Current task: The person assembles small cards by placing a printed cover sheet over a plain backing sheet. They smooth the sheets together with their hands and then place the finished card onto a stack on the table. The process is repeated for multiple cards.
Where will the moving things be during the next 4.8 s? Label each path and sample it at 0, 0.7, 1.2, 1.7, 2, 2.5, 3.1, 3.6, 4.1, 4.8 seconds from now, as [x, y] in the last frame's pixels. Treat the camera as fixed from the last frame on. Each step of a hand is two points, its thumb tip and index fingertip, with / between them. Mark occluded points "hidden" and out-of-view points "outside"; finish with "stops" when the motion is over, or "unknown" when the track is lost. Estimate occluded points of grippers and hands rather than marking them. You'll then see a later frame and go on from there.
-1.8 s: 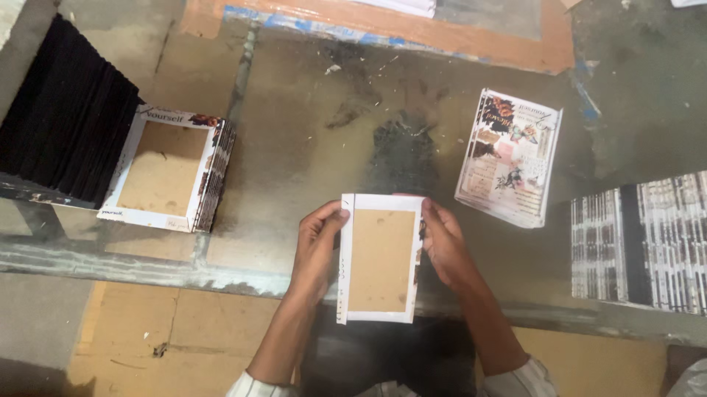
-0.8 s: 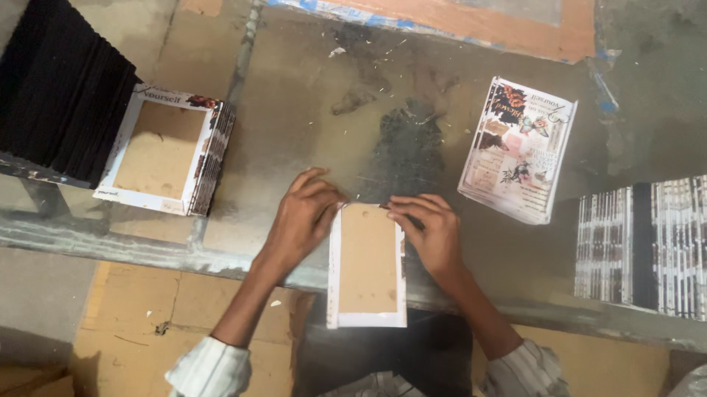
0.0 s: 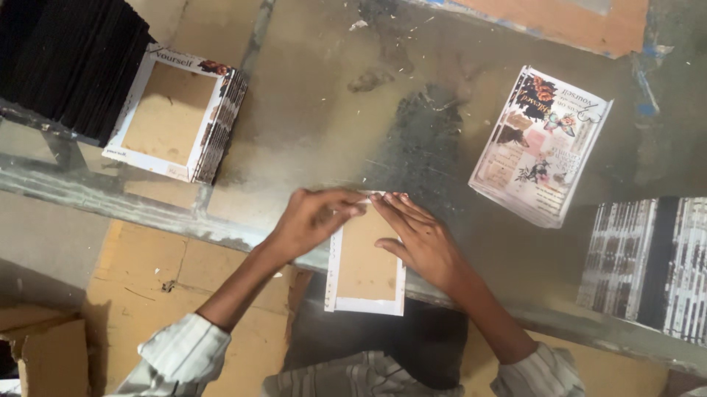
cardboard card with printed cover: [369, 254] [361, 265] [364, 255] [374, 257] [396, 187] [432, 244] [412, 251] [403, 256] [386, 262] [384, 268]
left hand: [355, 214]/[363, 198] [395, 151]/[412, 132] [400, 184]/[382, 163] [403, 183]/[379, 186] [359, 156]/[364, 163] [401, 219]/[416, 217] [374, 199]/[392, 214] [382, 211]/[390, 206] [372, 223]/[377, 187] [376, 249]/[383, 228]
right hand: [376, 246]/[377, 200] [371, 254]/[389, 215] [368, 281]/[435, 208] [384, 271]/[449, 204] [431, 250]/[517, 220] [434, 252]/[435, 227] [472, 211]/[447, 219] [444, 217]/[435, 217] [413, 227]/[413, 213] [393, 268]/[397, 220]

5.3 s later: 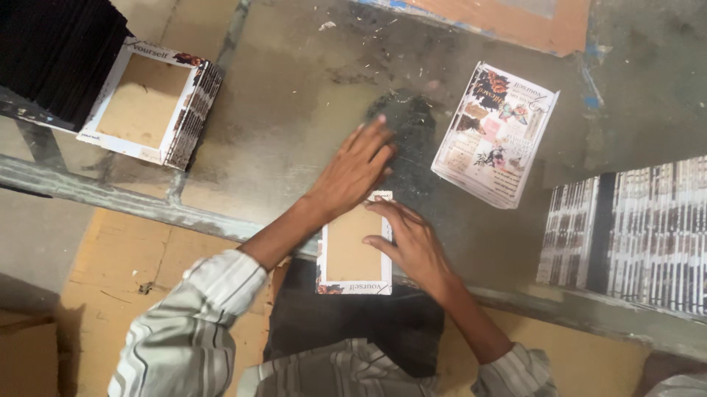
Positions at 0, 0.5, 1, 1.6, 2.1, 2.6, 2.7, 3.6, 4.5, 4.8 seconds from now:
cardboard card with printed cover: [356, 243] [353, 245] [348, 239] [294, 168] [105, 96] [131, 102] [133, 100] [129, 105] stops
left hand: [390, 166]/[398, 148] [416, 181]/[426, 160] [369, 194]/[348, 201] [252, 199]/[257, 186] [132, 155]/[127, 115] [194, 159]/[159, 117] [195, 156]/[153, 114] [284, 190]/[279, 171] [286, 196]/[284, 186] [285, 196]/[284, 186]
right hand: [364, 238]/[373, 205] [362, 240]/[406, 199] [350, 273]/[395, 202] [454, 192]/[506, 163] [345, 232]/[367, 187] [420, 206]/[441, 177] [443, 197]/[465, 169] [462, 150]/[467, 146] [454, 156]/[458, 154] [458, 152]/[463, 151]

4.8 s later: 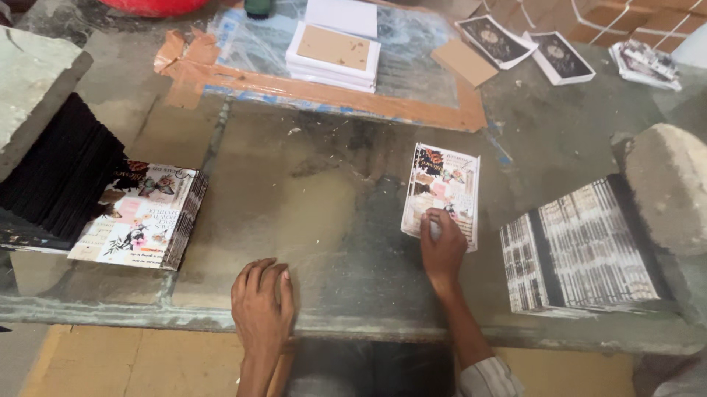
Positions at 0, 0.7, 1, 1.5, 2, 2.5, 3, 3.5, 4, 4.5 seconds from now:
cardboard card with printed cover: [442, 194] [442, 194] [442, 194] [453, 188] [437, 261] [368, 336] [349, 301] [342, 280] [334, 273] [337, 274]
left hand: [285, 275]/[282, 266] [284, 273]/[284, 265] [283, 273]/[283, 265] [283, 272]/[284, 264] [351, 269]/[332, 222] [349, 335]/[373, 314] [318, 289]/[340, 269] [312, 265]/[332, 242] [321, 264]/[329, 252] [337, 266]/[328, 253]
right hand: [426, 217]/[430, 216] [411, 219]/[419, 216] [418, 217]/[423, 214] [452, 210]/[455, 208] [520, 244]/[508, 239] [417, 304]/[403, 272] [375, 281]/[378, 265] [370, 255]/[375, 240] [340, 278]/[342, 235] [350, 286]/[388, 235]

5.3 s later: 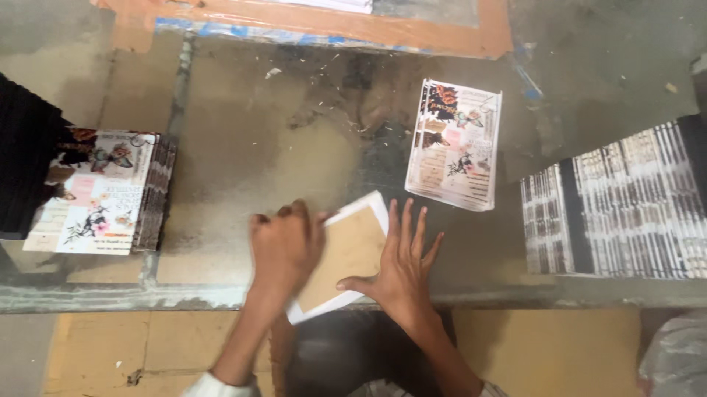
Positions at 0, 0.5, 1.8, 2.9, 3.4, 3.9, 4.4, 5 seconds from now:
cardboard card with printed cover: [335, 256] [356, 279] [336, 240] [333, 241] [348, 262] [347, 263] [351, 268] [341, 292]
left hand: [321, 219]/[306, 217] [287, 281]/[285, 211] [318, 237]/[323, 220] [329, 201]/[306, 212] [306, 211]/[324, 233] [300, 211]/[319, 223] [312, 233]/[324, 227] [325, 261]/[328, 227]
right hand: [341, 286]/[401, 203] [385, 290]/[387, 285] [364, 232]/[359, 214] [349, 274]/[379, 197] [379, 238]/[371, 222] [384, 208]/[369, 218] [377, 216]/[368, 219] [360, 236]/[368, 229]

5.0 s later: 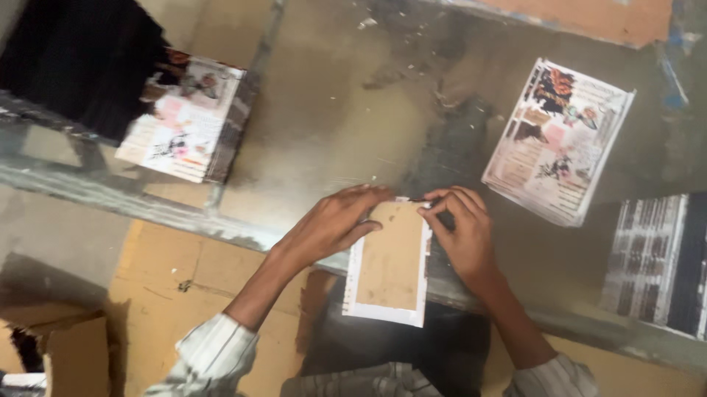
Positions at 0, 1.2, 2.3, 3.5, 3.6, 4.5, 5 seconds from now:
cardboard card with printed cover: [389, 261] [405, 263] [462, 205] [440, 246] [439, 248] [418, 245] [417, 256]
left hand: [380, 226]/[391, 192] [451, 145]/[453, 121] [399, 149]/[409, 163] [406, 204]/[416, 204] [412, 204]/[420, 199] [400, 234]/[408, 197] [408, 242]/[411, 218]
right hand: [422, 209]/[432, 204] [412, 235]/[441, 195] [458, 251]/[580, 220] [489, 215]/[473, 214] [482, 216]/[471, 213] [432, 223]/[450, 197] [420, 244]/[421, 204]

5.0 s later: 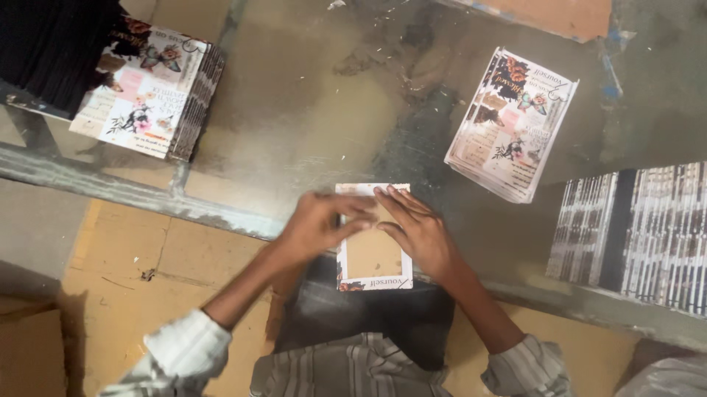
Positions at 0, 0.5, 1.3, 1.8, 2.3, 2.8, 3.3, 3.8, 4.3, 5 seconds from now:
cardboard card with printed cover: [373, 237] [375, 233] [370, 247] [159, 45] [151, 79] [137, 84] [129, 93] stops
cardboard card with printed cover: [513, 122] [513, 122] [513, 122] [513, 122] [513, 122] [513, 122] [513, 122] [519, 121] [487, 173] [381, 262]
left hand: [366, 226]/[369, 205] [407, 171]/[414, 158] [398, 196]/[371, 175] [109, 88]/[99, 68] [220, 148]/[193, 93] [176, 142]/[152, 105] [348, 215]/[342, 183] [343, 215]/[342, 194] [357, 194]/[319, 123] [353, 253]/[389, 235]
right hand: [378, 229]/[378, 192] [379, 222]/[412, 187] [370, 278]/[419, 206] [513, 246]/[563, 218] [538, 224]/[571, 210] [520, 178]/[548, 147] [474, 168]/[478, 159] [481, 148]/[485, 143] [626, 168]/[607, 162] [428, 247]/[426, 233]

